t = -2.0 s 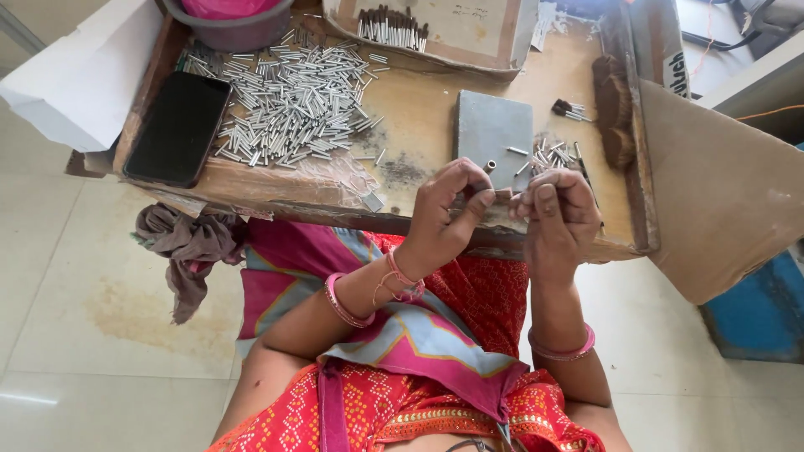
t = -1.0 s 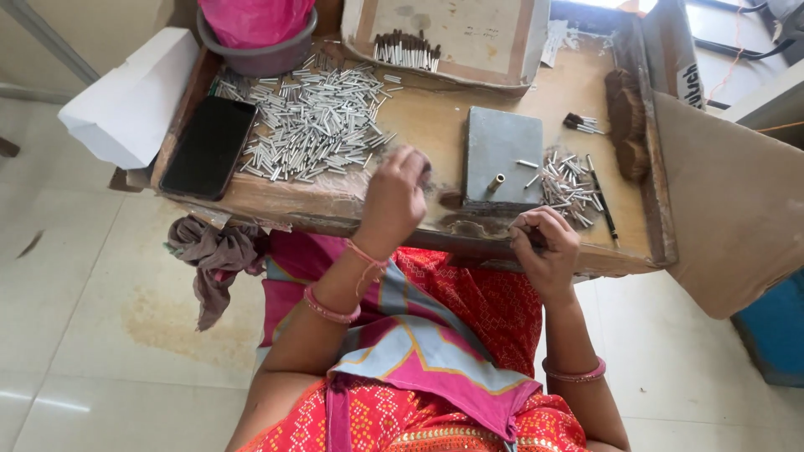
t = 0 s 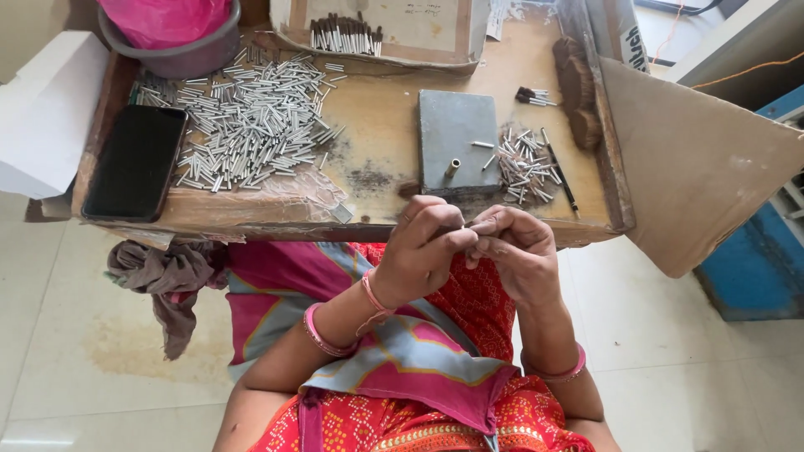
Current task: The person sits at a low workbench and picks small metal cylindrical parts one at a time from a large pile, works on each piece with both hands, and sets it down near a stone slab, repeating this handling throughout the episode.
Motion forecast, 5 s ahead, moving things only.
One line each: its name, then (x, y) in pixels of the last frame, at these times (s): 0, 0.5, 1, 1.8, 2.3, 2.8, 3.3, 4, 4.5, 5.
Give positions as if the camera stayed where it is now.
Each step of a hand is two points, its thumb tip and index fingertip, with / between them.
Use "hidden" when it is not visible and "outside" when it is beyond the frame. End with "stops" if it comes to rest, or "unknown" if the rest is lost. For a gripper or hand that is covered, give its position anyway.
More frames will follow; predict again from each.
bundle of brown bristles: (585, 128) (585, 128) (585, 128) (585, 128) (585, 128) (585, 128) (585, 128) (585, 128) (573, 140) (587, 168)
small tuft of brown bristles: hidden hidden (494, 235) (506, 231) (499, 215) hidden hidden hidden hidden hidden
small silver metal tube: (470, 226) (473, 236) (476, 233) (495, 227) (488, 210) (474, 208) hidden hidden hidden hidden
left hand: (457, 241)/(469, 228) (470, 241)/(458, 236) (470, 238)/(460, 232) (490, 230)/(481, 222) (487, 216)/(477, 213) (470, 207)/(462, 212) (390, 215)/(366, 157) unknown
right hand: (490, 238)/(484, 230) (495, 238)/(492, 233) (485, 242)/(494, 209) (506, 232)/(514, 217) (500, 223)/(503, 208) (487, 213)/(484, 202) (517, 159)/(529, 143) (569, 147)/(562, 101) (577, 153)/(563, 125) (590, 193)/(577, 132)

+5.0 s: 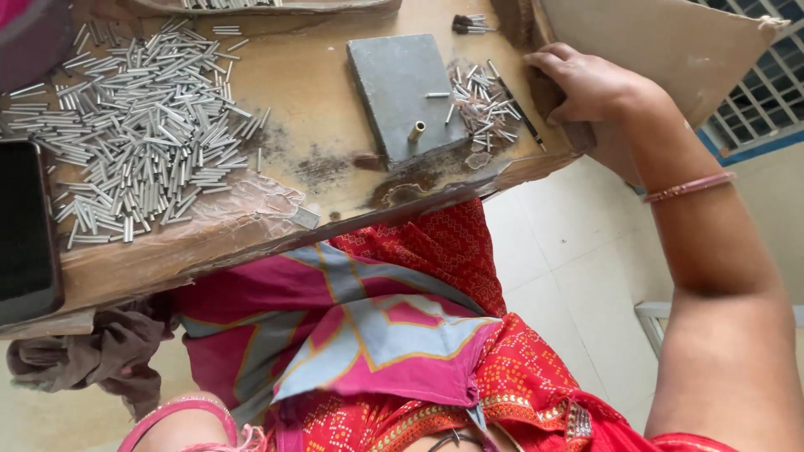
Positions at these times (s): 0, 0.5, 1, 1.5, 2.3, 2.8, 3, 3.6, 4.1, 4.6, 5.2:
bundle of brown bristles: (545, 90) (562, 111) (458, 63) (327, 110) (290, 101) (252, 87) (269, 90) (305, 95) (325, 146) (317, 154) (329, 158)
left hand: outside/(197, 419) (271, 188)/(253, 176) (302, 174)/(298, 162) (290, 72)/(302, 86) (155, 179)/(139, 174) (125, 169)/(109, 161) (134, 167)/(118, 156) (177, 184)/(172, 180) (270, 61)/(290, 59) (288, 88)/(290, 92) (328, 147)/(315, 134)
right hand: (555, 119)/(532, 52) (550, 119)/(546, 106) (457, 69)/(447, 65) (338, 132)/(323, 100) (266, 109)/(299, 82) (298, 61)/(215, 82) (299, 83)/(229, 91) (315, 111)/(290, 95) (328, 152)/(306, 123) (317, 155)/(301, 127) (302, 72)/(292, 47)

